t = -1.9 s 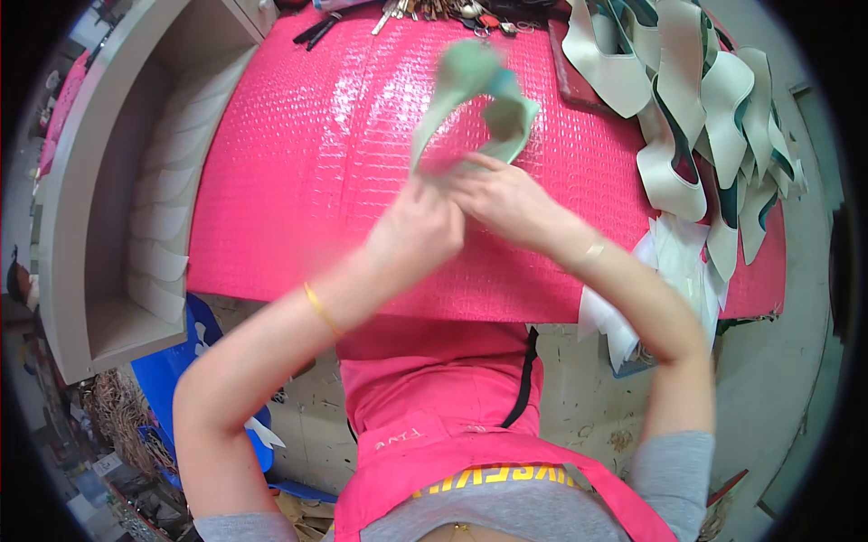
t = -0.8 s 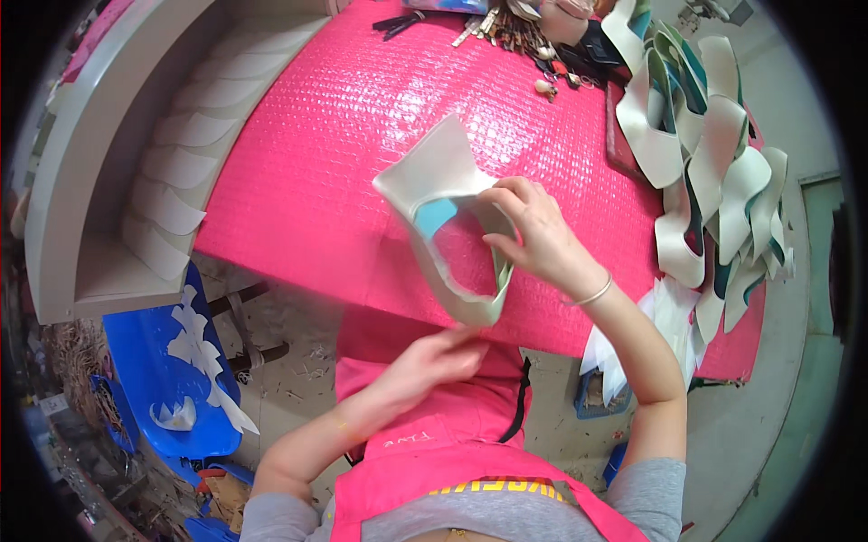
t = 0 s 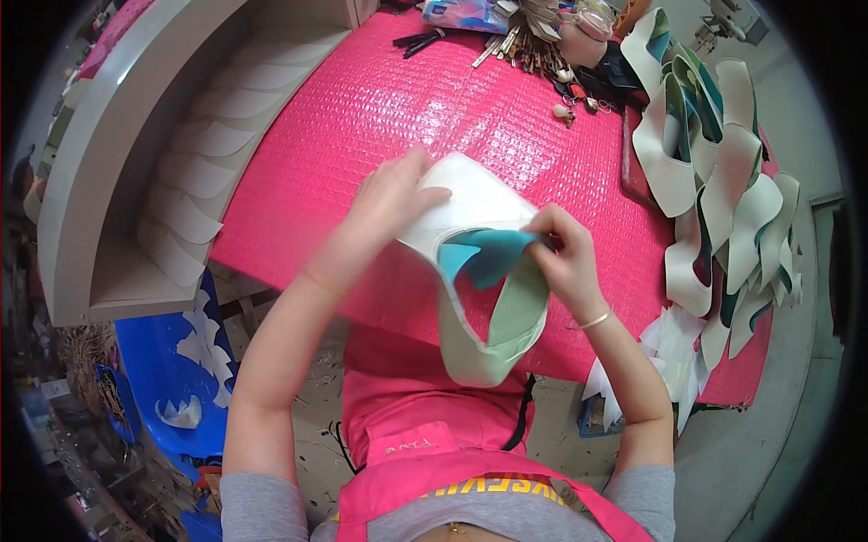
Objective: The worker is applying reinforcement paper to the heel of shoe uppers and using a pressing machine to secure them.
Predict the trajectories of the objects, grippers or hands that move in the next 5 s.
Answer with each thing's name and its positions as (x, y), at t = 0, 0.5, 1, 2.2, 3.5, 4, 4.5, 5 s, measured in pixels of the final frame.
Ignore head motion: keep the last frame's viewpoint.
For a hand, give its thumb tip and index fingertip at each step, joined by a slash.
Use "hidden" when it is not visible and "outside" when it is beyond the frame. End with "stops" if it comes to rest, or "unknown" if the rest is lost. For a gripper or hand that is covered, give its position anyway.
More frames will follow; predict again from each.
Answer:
mint green shoe upper: (481, 257) (479, 303) (478, 276) (475, 312) (483, 308) (488, 299) (512, 308) (509, 308)
left hand: (445, 192)/(425, 173) (427, 311)/(443, 306) (468, 389)/(457, 368) (463, 317)/(465, 277) (477, 288)/(486, 259) (495, 299)/(498, 271) (480, 314)/(491, 282) (492, 300)/(496, 268)
right hand: (530, 247)/(523, 232) (547, 305)/(531, 277) (499, 257)/(491, 236) (459, 259)/(457, 243) (498, 251)/(499, 230) (521, 265)/(516, 245) (509, 258)/(505, 240) (501, 250)/(506, 236)

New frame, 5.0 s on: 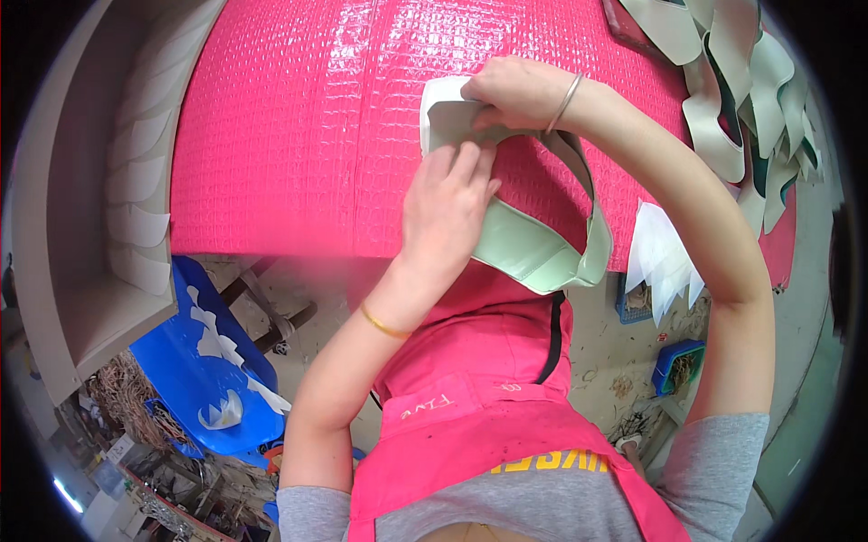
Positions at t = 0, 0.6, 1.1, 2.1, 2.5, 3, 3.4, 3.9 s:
mint green shoe upper: (513, 196) (522, 189) (522, 181) (511, 207) (512, 210) (506, 218) (493, 197) (507, 190)
left hand: (489, 191)/(483, 150) (513, 171)/(515, 135) (514, 163)/(514, 129) (561, 157)/(566, 150) (573, 162)/(576, 160) (567, 145)/(571, 141) (473, 201)/(477, 170) (487, 184)/(493, 140)
right hand: (485, 129)/(485, 110) (513, 115)/(515, 95) (559, 141)/(555, 116) (596, 202)/(580, 169) (592, 198)/(578, 170) (565, 202)/(550, 183) (521, 148)/(525, 133) (522, 119)/(541, 112)

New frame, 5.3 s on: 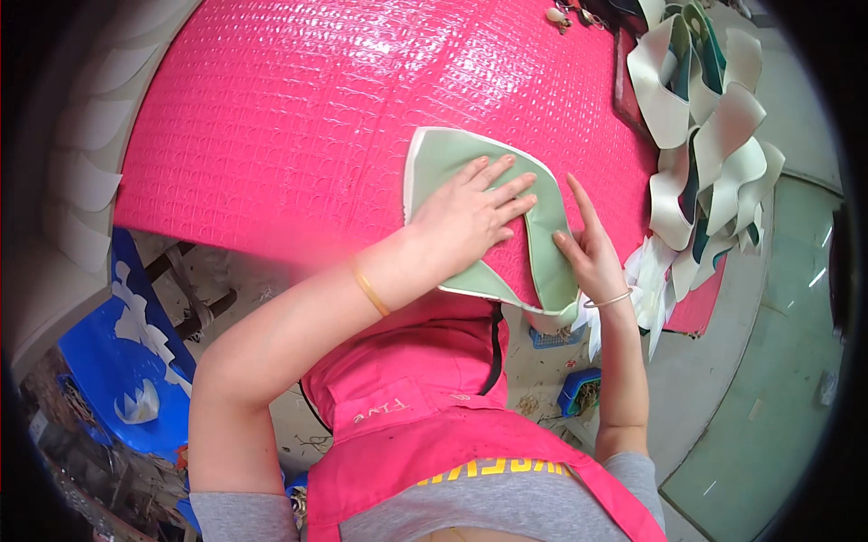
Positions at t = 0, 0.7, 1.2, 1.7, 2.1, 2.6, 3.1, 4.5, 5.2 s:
mint green shoe upper: (495, 224) (485, 226) (480, 238) (474, 212) (462, 144) (455, 135) (493, 56) (530, 164) (598, 248)
left hand: (507, 228)/(532, 196) (503, 219)/(531, 189) (476, 204)/(494, 160) (566, 315)/(544, 310) (388, 244)/(403, 209) (422, 234)/(440, 203) (454, 51)/(468, 54) (533, 154)/(516, 144) (523, 339)/(528, 316)
right hand: (560, 244)/(570, 191) (542, 300)/(523, 258) (513, 278)/(517, 211) (526, 168)/(524, 112) (459, 249)/(451, 189) (513, 217)/(507, 168) (698, 136)/(676, 88) (611, 121)/(583, 123) (649, 223)/(625, 192)

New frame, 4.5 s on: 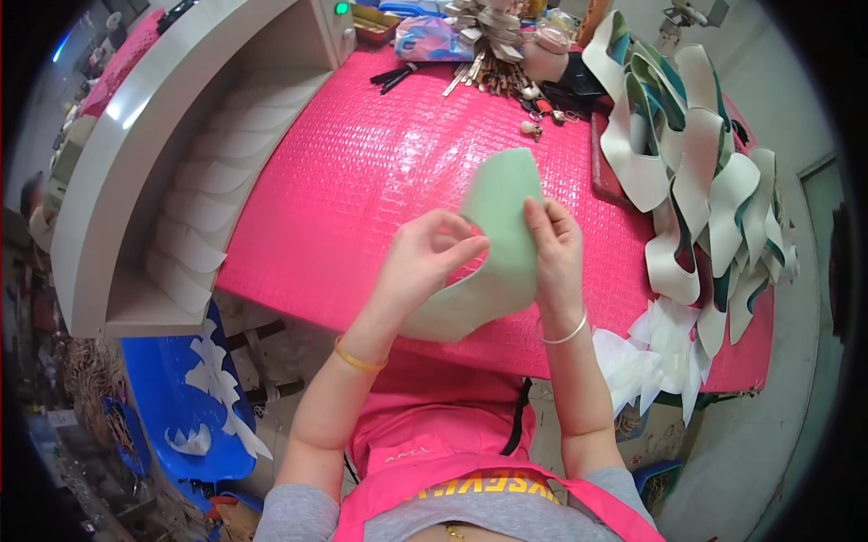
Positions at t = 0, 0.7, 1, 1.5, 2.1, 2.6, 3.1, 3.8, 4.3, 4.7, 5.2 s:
mint green shoe upper: (491, 251) (572, 307) (753, 375) (743, 356) stops
spread bunch of white reinforcement papers: (654, 355) (654, 355) (654, 355) (663, 381) outside (107, 405) (169, 350) stops
thick stack of white reinforcement papers: (189, 440) (189, 440) (189, 440) (189, 440) (189, 440) (189, 440) (177, 440) (238, 386) (532, 295) (518, 285) (164, 419)
thin stack of white reinforcement papers: hidden hidden hidden hidden hidden hidden hidden hidden hidden (658, 233) (609, 265)
left hand: (479, 242)/(477, 238) (509, 390)/(514, 373) (611, 413)/(653, 383) (619, 417)/(637, 403) unknown
right hand: (533, 200)/(516, 209) (604, 272)/(584, 254) (732, 391)/(741, 390) (717, 335)/(728, 325) (558, 289)/(542, 264) (359, 363)/(346, 345) (376, 390)/(377, 378) (353, 433)/(339, 329) (560, 312)/(568, 271) (679, 244)/(669, 245) (648, 265)/(638, 246)

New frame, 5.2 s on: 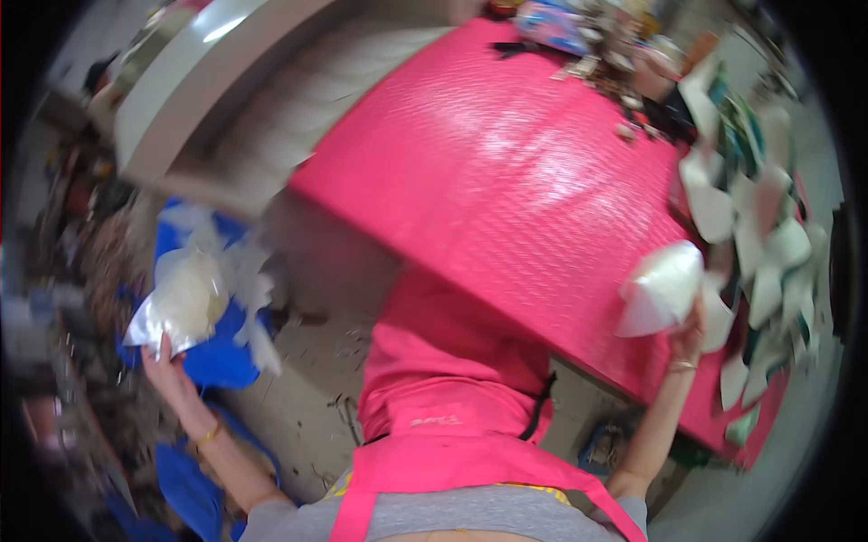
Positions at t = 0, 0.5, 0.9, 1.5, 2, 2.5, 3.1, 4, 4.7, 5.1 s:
thick stack of white reinforcement papers: (180, 298) (211, 324) hidden hidden hidden hidden hidden hidden hidden hidden
thin stack of white reinforcement papers: (662, 287) (653, 319) (682, 392) (708, 375) (708, 375) (708, 375) (708, 375) (708, 375) (653, 382) (650, 403)
cream shoe upper with teal lining: (766, 224) (766, 224) (766, 224) (766, 224) (781, 223) (781, 243) (751, 251) (579, 243) (568, 250) (568, 250)
left hand: (163, 334)/(150, 325) (224, 325)/(221, 326) (158, 265)/(151, 262) (583, 231)/(593, 224) (731, 243)/(749, 211) (718, 221)/(734, 229) (773, 206)/(760, 218) (512, 278)/(492, 235) (659, 380)/(650, 389) (667, 406)/(657, 417)
right hand: (697, 298)/(691, 279) (686, 330)/(686, 310) (712, 391)/(708, 358) (774, 314)/(775, 304) (804, 218)/(798, 208) (812, 238)/(810, 228) (791, 236)/(778, 216) (677, 299)/(674, 286) (656, 427)/(675, 403) (649, 424)/(674, 414)

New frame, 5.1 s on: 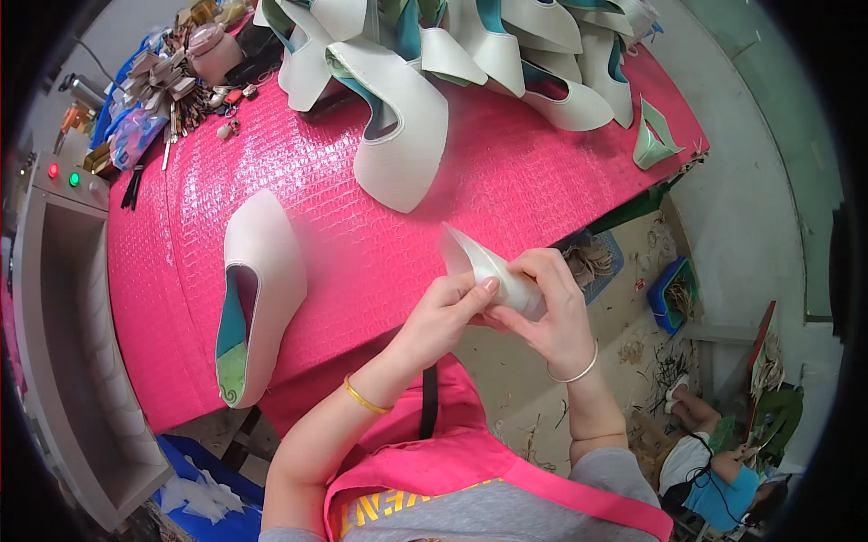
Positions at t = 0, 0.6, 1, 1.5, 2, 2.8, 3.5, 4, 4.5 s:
thin stack of white reinforcement papers: (491, 275) (466, 257) (458, 262) (458, 262) (462, 273) (470, 250) (510, 163) stops
single translucent reinforcement sheet: hidden hidden hidden hidden hidden hidden (674, 168) (396, 294) (282, 296)
cream shoe upper with teal lining: (262, 287) (262, 287) (262, 287) (262, 287) (262, 287) (262, 287) (262, 287) (262, 287) (262, 358)
left hand: (490, 278)/(508, 285) (489, 276)/(500, 284) (489, 292)/(498, 282) (480, 282)/(485, 267) (474, 293)/(480, 276) (474, 290)/(485, 267) (488, 190)/(438, 146) (370, 320)/(384, 302) (245, 348)/(221, 324)
right hand: (502, 307)/(517, 266) (504, 289)/(512, 265) (505, 288)/(502, 262) (505, 296)/(504, 269) (507, 306)/(499, 289) (497, 264)/(503, 256) (718, 193)/(707, 185) (422, 281)/(419, 265) (291, 285)/(276, 296)

